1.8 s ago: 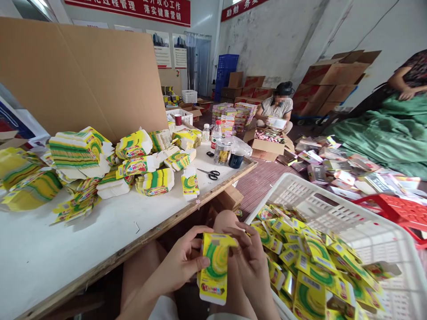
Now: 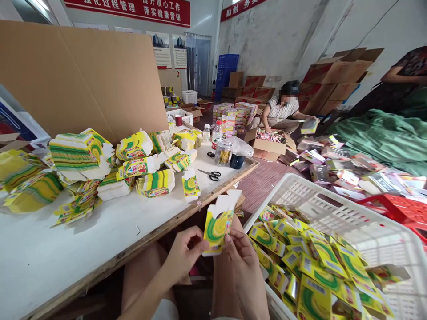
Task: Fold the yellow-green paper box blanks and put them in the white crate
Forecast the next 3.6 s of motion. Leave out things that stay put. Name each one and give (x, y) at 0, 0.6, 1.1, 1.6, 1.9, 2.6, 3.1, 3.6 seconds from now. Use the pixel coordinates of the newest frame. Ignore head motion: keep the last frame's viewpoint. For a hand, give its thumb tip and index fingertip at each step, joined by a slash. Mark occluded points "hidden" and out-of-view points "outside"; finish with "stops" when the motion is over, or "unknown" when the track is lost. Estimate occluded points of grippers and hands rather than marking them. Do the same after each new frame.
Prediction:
yellow-green paper box: (218, 227) (209, 247) (213, 256) (213, 273) (211, 258) (209, 263) (321, 244) (320, 251)
yellow-green paper box: (191, 186) (191, 186) (191, 186) (191, 186) (191, 186) (191, 186) (189, 184) (220, 230)
left hand: (209, 238)/(203, 243) (208, 237)/(219, 237) (211, 251)/(207, 226) (214, 263)/(215, 238) (210, 255)/(214, 233) (211, 256)/(212, 232) (192, 193)/(186, 187) (207, 241)/(204, 251)
right hand: (227, 235)/(226, 232) (217, 249)/(214, 246) (222, 249)/(223, 230) (230, 245)/(218, 238) (221, 249)/(217, 230) (217, 245)/(214, 233) (268, 245)/(264, 241) (216, 248)/(223, 224)

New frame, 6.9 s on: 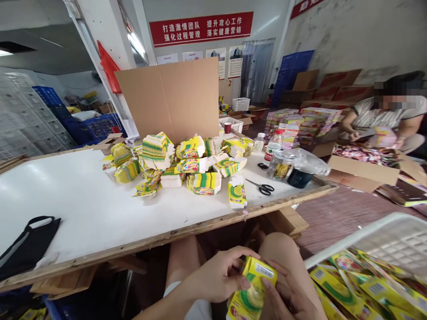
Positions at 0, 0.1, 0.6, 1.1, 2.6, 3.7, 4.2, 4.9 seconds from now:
yellow-green paper box: (252, 290) (252, 291) (265, 296) (271, 285) hidden hidden hidden hidden
yellow-green paper box: (237, 192) (237, 192) (237, 192) (237, 192) (262, 239) (251, 271) (252, 285) (250, 280)
left hand: (256, 290)/(260, 259) (259, 286)/(261, 258) (274, 285)/(273, 260) (284, 265)/(283, 252) (249, 241)/(245, 249) (250, 261)/(249, 238) (254, 272)/(249, 236) (253, 264)/(253, 247)

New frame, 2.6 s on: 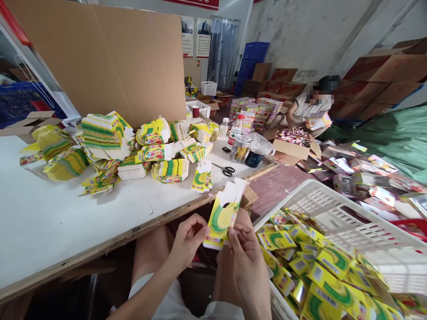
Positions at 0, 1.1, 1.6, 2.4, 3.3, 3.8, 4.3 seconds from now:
yellow-green paper box: (223, 218) (213, 248) (214, 261) (212, 257) (218, 262) (335, 241) hidden
yellow-green paper box: (202, 178) (202, 178) (202, 178) (202, 178) (202, 178) (203, 177) (236, 216)
left hand: (211, 224)/(208, 231) (211, 243)/(211, 221) (214, 253)/(211, 218) (214, 245)/(214, 228) (222, 249)/(221, 230) (208, 191)/(200, 178) (219, 222)/(218, 223)
right hand: (232, 227)/(230, 224) (223, 240)/(221, 222) (231, 237)/(231, 224) (220, 240)/(221, 227) (228, 238)/(227, 231) (296, 248)/(294, 249) (242, 232)/(242, 227)

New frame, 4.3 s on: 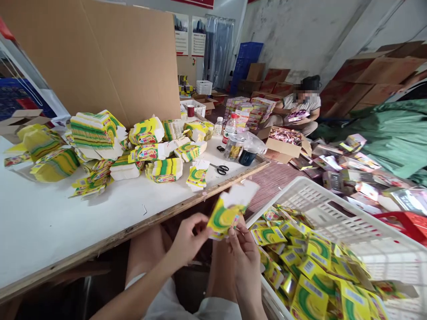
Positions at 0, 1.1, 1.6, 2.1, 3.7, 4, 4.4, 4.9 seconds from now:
yellow-green paper box: (227, 213) (213, 245) (214, 259) (211, 251) stops
left hand: (212, 220)/(211, 221) (212, 242)/(211, 220) (214, 249)/(214, 225) (211, 246)/(215, 224) (213, 240)/(216, 220) (213, 243)/(217, 222) (211, 244)/(220, 226) (214, 244)/(216, 225)

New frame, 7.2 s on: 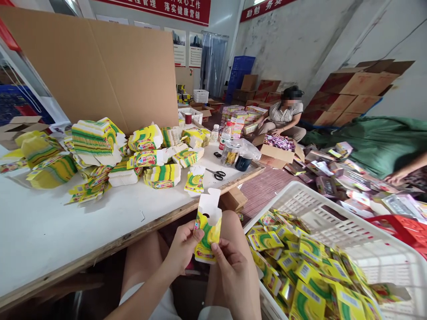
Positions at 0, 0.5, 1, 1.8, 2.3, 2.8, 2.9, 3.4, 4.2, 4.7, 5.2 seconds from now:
yellow-green paper box: (208, 231) (212, 244) (214, 260) (211, 252) (208, 263) (333, 263) hidden hidden hidden hidden hidden
yellow-green paper box: (194, 181) (194, 181) (194, 181) (194, 181) (194, 181) (195, 180) (195, 179) (213, 230) (210, 232) (214, 259) (213, 262)
left hand: (208, 229)/(214, 226) (208, 239)/(204, 218) (213, 253)/(213, 227) (213, 245)/(214, 225) (218, 238)/(223, 239) (192, 182)/(188, 177) (190, 183)/(189, 182) (208, 234)/(217, 227) (209, 231)/(201, 217) (213, 250)/(210, 234) (214, 254)/(214, 230)
right hand: (213, 243)/(211, 242) (221, 238)/(222, 222) (230, 238)/(222, 230) (216, 239)/(220, 227) (222, 241)/(223, 243) (271, 245)/(272, 246) (254, 241)/(258, 242) (222, 237)/(220, 234) (215, 240)/(217, 237) (221, 243)/(216, 234) (229, 241)/(222, 231)

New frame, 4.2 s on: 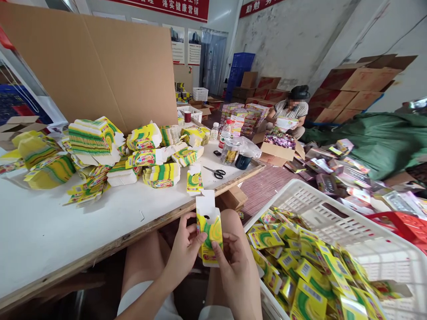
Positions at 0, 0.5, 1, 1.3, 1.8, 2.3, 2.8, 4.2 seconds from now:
yellow-green paper box: (209, 233) (214, 260) (212, 263) (211, 256) (211, 257) (207, 263) (326, 303) hidden
yellow-green paper box: (194, 180) (194, 180) (194, 180) (194, 180) (194, 180) (194, 180) (194, 181) (213, 238)
left hand: (209, 230)/(200, 216) (212, 251)/(210, 234) (214, 254)/(214, 229) (210, 248)/(213, 229) (211, 245)/(211, 225) (211, 237)/(216, 237) (192, 184)/(189, 180) (211, 240)/(220, 229)
right hand: (215, 240)/(217, 237) (221, 243)/(216, 234) (229, 241)/(222, 230) (216, 244)/(216, 228) (215, 238)/(214, 223) (218, 236)/(215, 233) (262, 242)/(260, 241) (219, 240)/(217, 235)

